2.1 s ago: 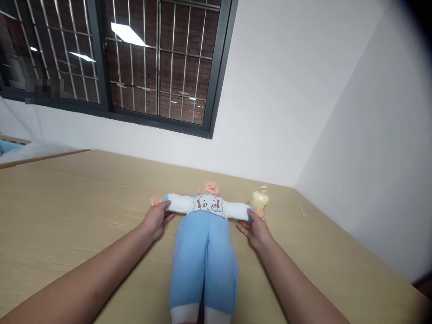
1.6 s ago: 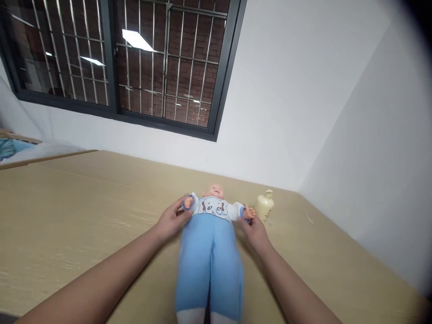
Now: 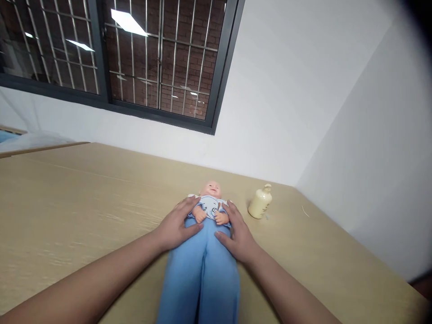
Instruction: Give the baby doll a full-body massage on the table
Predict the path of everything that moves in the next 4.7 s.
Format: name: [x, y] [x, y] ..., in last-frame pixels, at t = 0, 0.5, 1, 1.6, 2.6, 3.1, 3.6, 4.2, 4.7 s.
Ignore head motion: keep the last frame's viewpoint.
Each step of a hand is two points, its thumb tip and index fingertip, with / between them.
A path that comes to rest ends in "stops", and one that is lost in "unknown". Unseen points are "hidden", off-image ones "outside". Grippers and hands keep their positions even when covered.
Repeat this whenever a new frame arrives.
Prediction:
baby doll in blue overalls: [206, 236] [206, 233] [207, 230] [208, 230] [207, 225] [206, 222] [205, 224] [207, 227] [205, 224]
left hand: [200, 224]/[200, 199] [182, 197]/[179, 195] [182, 197]/[181, 194] [196, 222]/[198, 197] [192, 213]/[194, 196] [174, 197]/[175, 196] [185, 199]/[185, 193] [197, 222]/[200, 199] [174, 195]/[174, 194]

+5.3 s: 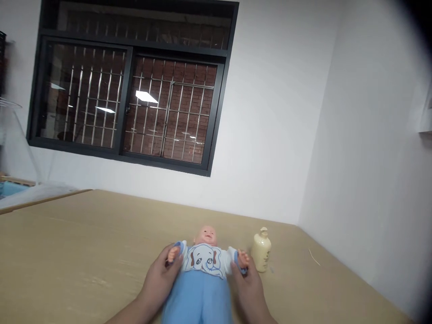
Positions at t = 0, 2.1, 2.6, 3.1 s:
baby doll in blue overalls: [201, 282] [202, 302] [202, 303] [209, 300]
left hand: [182, 255]/[181, 246] [193, 280]/[193, 250] [164, 248]/[163, 246] [167, 288]/[178, 255]
right hand: [234, 261]/[238, 251] [218, 288]/[222, 257] [244, 262]/[245, 255] [247, 261]/[248, 255]

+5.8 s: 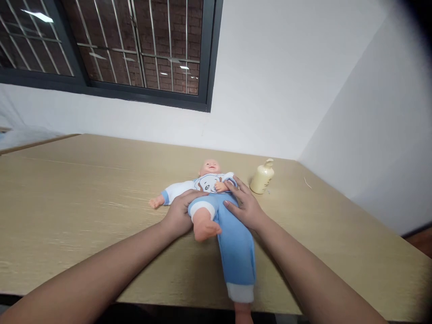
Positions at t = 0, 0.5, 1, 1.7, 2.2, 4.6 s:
right hand: [226, 203]/[226, 182] [258, 182]/[253, 182] [227, 203]/[230, 178] [253, 182]/[254, 177] [234, 196]/[241, 175] [235, 192]/[247, 172]

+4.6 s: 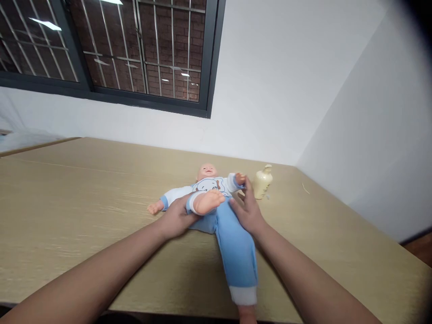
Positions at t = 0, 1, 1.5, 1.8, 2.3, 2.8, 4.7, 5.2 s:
baby doll in blue overalls: [217, 207] [215, 213] [218, 213] [216, 213] [218, 213] [206, 202] [199, 212] [199, 211]
left hand: [205, 211]/[211, 198] [200, 227]/[212, 207] [207, 219]/[213, 205] [203, 226]/[212, 214] [200, 229]/[215, 214] [193, 217]/[200, 199] [192, 199]/[169, 173] [194, 201]/[176, 172]
right hand: [234, 198]/[245, 177] [256, 188]/[250, 185] [222, 213]/[222, 189] [242, 193]/[248, 178] [239, 212]/[237, 213] [220, 222]/[215, 198] [211, 245]/[199, 222] [210, 243]/[196, 223]

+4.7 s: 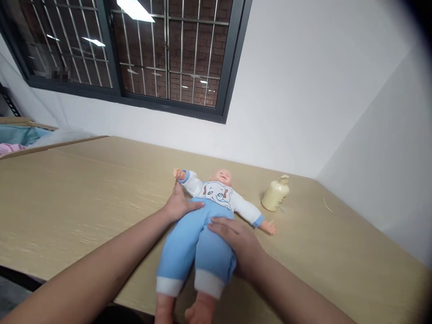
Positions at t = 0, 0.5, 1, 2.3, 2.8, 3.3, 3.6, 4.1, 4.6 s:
left hand: [203, 203]/[183, 174] [204, 204]/[189, 174] [207, 205]/[206, 178] [205, 204]/[202, 180] [202, 201]/[185, 191] [206, 204]/[202, 183] [205, 201]/[180, 183] [204, 201]/[184, 179] [206, 204]/[197, 181]
right hand: [219, 254]/[209, 228] [218, 251]/[206, 228] [223, 222]/[221, 203] [218, 230]/[217, 216] [211, 261]/[199, 249] [224, 219]/[221, 205] [219, 241]/[212, 227] [223, 234]/[213, 224] [224, 223]/[224, 207]

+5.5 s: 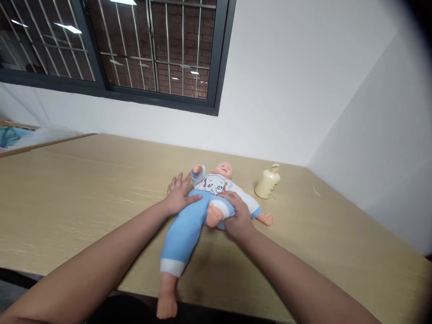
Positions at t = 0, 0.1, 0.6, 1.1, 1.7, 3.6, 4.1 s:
baby doll in blue overalls: [206, 202] [206, 203] [203, 206] [203, 204] [206, 204] [198, 194] [196, 207]
left hand: [201, 195]/[188, 174] [202, 196]/[195, 175] [198, 194]/[182, 183] [199, 195]/[190, 178] [200, 195]/[190, 179] [194, 203]/[205, 198] unknown
right hand: [219, 213]/[216, 198] [220, 208]/[218, 196] [207, 242]/[195, 230] [218, 220]/[209, 209] [217, 220]/[211, 207] [238, 197]/[225, 204] [228, 206]/[212, 191]

